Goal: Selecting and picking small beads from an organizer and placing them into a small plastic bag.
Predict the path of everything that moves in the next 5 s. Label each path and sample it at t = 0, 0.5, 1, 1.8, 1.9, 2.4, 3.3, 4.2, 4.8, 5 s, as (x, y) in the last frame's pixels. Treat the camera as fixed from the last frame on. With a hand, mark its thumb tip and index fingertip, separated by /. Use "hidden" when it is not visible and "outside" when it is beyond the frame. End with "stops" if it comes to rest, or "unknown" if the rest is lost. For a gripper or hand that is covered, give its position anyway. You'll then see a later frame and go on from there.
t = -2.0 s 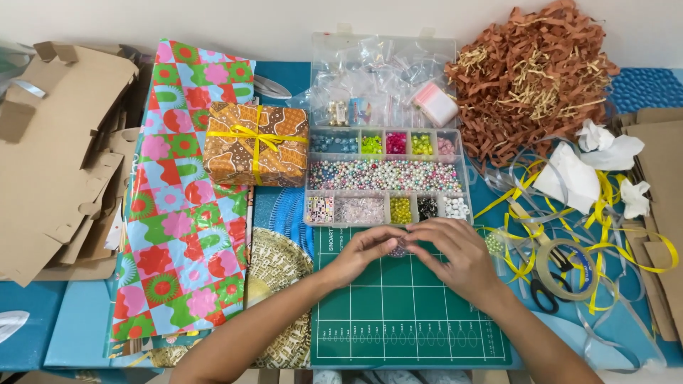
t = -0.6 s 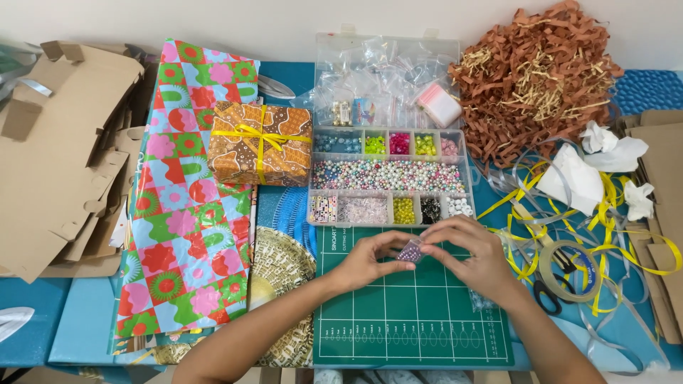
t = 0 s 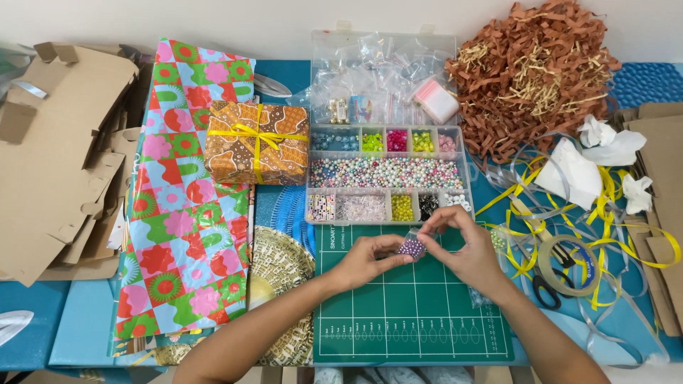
small bag of purple beads: (412, 246) (468, 235) (456, 243) stops
small clear bag with a few beads: hidden hidden hidden hidden hidden (402, 85) (423, 241) (420, 246) (460, 250) (456, 247)
left hand: (414, 260)/(419, 245) (411, 262)/(420, 237) (418, 268)/(427, 259) (380, 111)/(391, 82) (380, 115)/(387, 85) (409, 102)/(410, 71) (435, 260)/(434, 231) (433, 258)/(434, 230) (430, 251)/(430, 230) (428, 249)/(429, 230)
right hand: (420, 239)/(430, 222) (475, 234)/(477, 221) (467, 226)/(470, 214) (385, 308)/(382, 304) (399, 284)/(395, 280) (440, 222)/(437, 213) (446, 230)/(446, 214) (438, 247)/(433, 237) (473, 246)/(474, 234) (472, 233)/(471, 228)

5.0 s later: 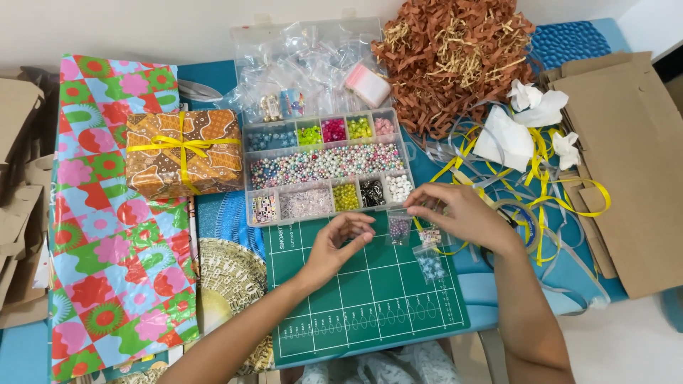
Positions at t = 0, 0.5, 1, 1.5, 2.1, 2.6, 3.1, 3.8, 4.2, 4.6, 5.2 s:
small clear bag with a few beads: (399, 229) (406, 238) (409, 247) (409, 247) (398, 251) (400, 249) (400, 249) hidden hidden hidden hidden
small empty clear zip bag: hidden hidden hidden hidden hidden hidden (345, 113) (358, 254) (353, 257) (355, 258) (360, 256)
left hand: (373, 236)/(373, 217) (383, 251)/(389, 244) (396, 288)/(406, 273) (396, 287)/(405, 270) (372, 220)/(379, 209) (330, 112)/(330, 89) (355, 119)/(344, 114) (361, 237)/(364, 240) (363, 241)/(363, 239) (362, 239)/(377, 239) (363, 252)/(375, 244)
right hand: (409, 214)/(408, 208) (407, 212)/(402, 217) (437, 195)/(437, 209) (426, 212)/(432, 228) (410, 248)/(412, 251) (431, 188)/(425, 178) (446, 175)/(440, 170) (366, 246)/(363, 229) (371, 248)/(372, 241) (371, 244)/(373, 239) (366, 264)/(356, 257)

